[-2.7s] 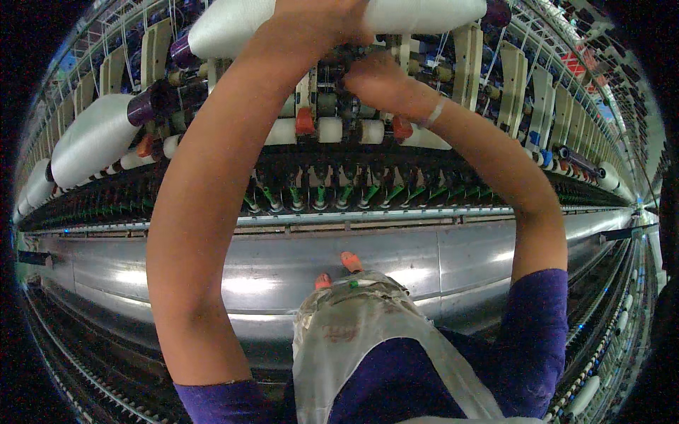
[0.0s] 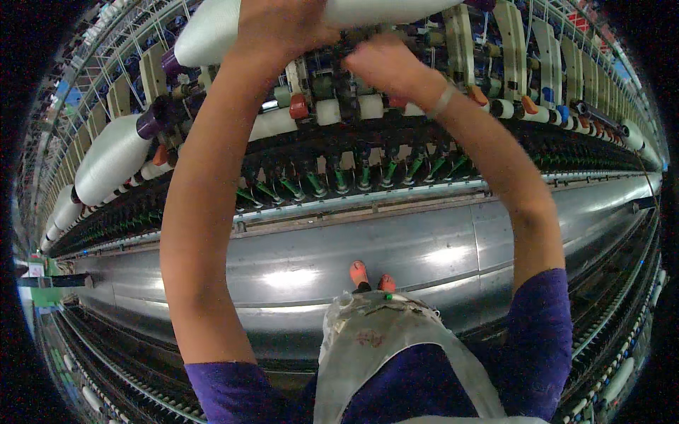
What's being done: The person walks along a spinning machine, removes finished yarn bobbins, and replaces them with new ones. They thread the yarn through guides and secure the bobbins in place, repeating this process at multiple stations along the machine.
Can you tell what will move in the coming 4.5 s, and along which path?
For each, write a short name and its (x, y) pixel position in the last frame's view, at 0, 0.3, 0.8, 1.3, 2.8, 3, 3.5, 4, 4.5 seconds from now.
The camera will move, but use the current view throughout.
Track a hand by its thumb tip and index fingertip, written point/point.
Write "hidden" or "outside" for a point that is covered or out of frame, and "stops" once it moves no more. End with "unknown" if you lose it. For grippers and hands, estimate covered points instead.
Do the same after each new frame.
large white roving bobbin with purple core: (334, 11) (324, 14) (318, 19) (316, 18) (515, 83) (507, 67) stops
green bobbin tube with white yarn: (339, 178) (339, 178) (339, 178) (339, 178) (339, 178) (329, 167) (300, 251) (341, 275) (290, 305)
left hand: (329, 21)/outside (324, 14)/outside (326, 7)/outside (328, 13)/outside (341, 173)/(324, 160) (338, 163)/(328, 154) (245, 229)/(260, 227) (298, 254)/(309, 252) (302, 307)/(299, 293)
right hand: (363, 76)/(361, 73) (331, 52)/(326, 43) (355, 72)/(349, 69) (405, 40)/(397, 19) (579, 112)/(588, 93) (513, 175)/(517, 159) (345, 257)/(344, 246) (380, 268)/(380, 272) (449, 209)/(444, 207)

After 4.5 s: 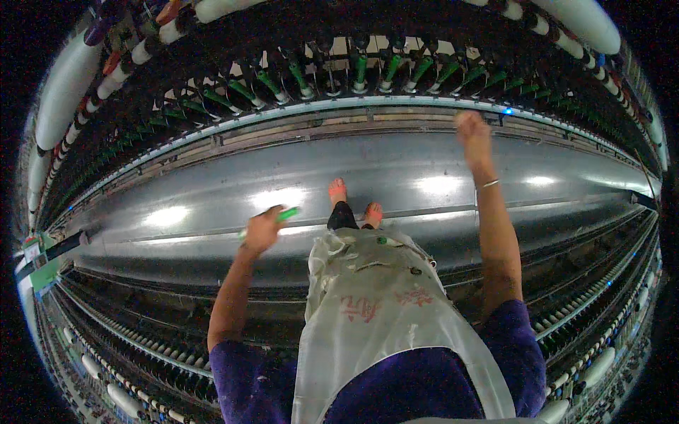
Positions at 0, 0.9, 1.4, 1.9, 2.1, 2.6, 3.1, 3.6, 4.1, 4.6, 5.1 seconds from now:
green bobbin tube with white yarn: (271, 222) (202, 166) (313, 54) (334, 66) (334, 66) (303, 78) (303, 78) hidden hidden hidden hidden
left hand: (284, 224)/(281, 208) (196, 159)/(195, 155) (326, 62)/(318, 50) (345, 78)/(334, 51) (343, 82)/(323, 50) (327, 134)/(336, 107) (356, 49)/(355, 19) (340, 70)/(348, 41) unknown
right hand: (458, 121)/(452, 118) (349, 102)/(349, 96) (366, 147)/(366, 145) (325, 21)/(324, 28) outside/(306, 4) (300, 68)/(301, 70) outside outside (352, 147)/(354, 143) (386, 158)/(388, 154) (379, 165)/(381, 163)

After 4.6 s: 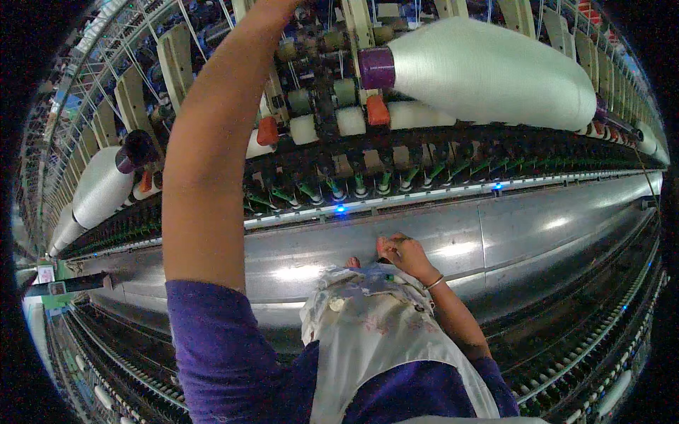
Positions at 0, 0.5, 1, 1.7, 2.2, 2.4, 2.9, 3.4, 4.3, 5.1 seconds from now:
left hand: outside (299, 91)/(308, 61) (409, 210)/(417, 203) (518, 193)/(519, 189) (539, 202)/(541, 194) (566, 159)/(568, 149) (537, 164)/(536, 158) (535, 152)/(535, 147) (527, 108)/(524, 107) (511, 223)/(516, 211)
right hand: (385, 254)/(386, 249) (380, 259)/(382, 256) (383, 263)/(384, 260) (512, 299)/(510, 296) (516, 302)/(514, 298) (514, 292)/(512, 288) (524, 272)/(521, 265) (554, 124)/(553, 135) (546, 171)/(543, 173) (536, 241)/(533, 239)

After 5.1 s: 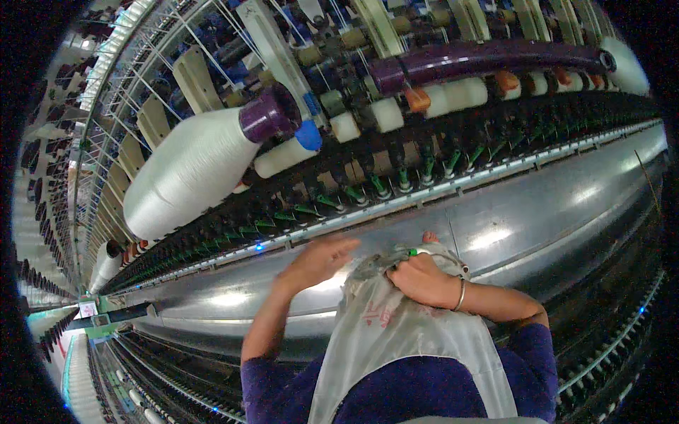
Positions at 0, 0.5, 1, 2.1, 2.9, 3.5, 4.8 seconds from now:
short piece of white roving: hidden hidden (285, 20) (300, 30) (364, 41) (364, 40) hidden
left hand: (343, 264)/(354, 248) (272, 12)/(283, 4) (279, 18)/(280, 15) (287, 33)/(292, 30) (276, 44)/(287, 20) (289, 34)/(290, 31) (345, 48)/(338, 36)
right hand: (400, 279)/(399, 275) (409, 264)/(392, 251) (418, 201)/(403, 182) (301, 30)/(315, 23) (374, 43)/(379, 37) (374, 41)/(379, 36) (435, 202)/(430, 195)

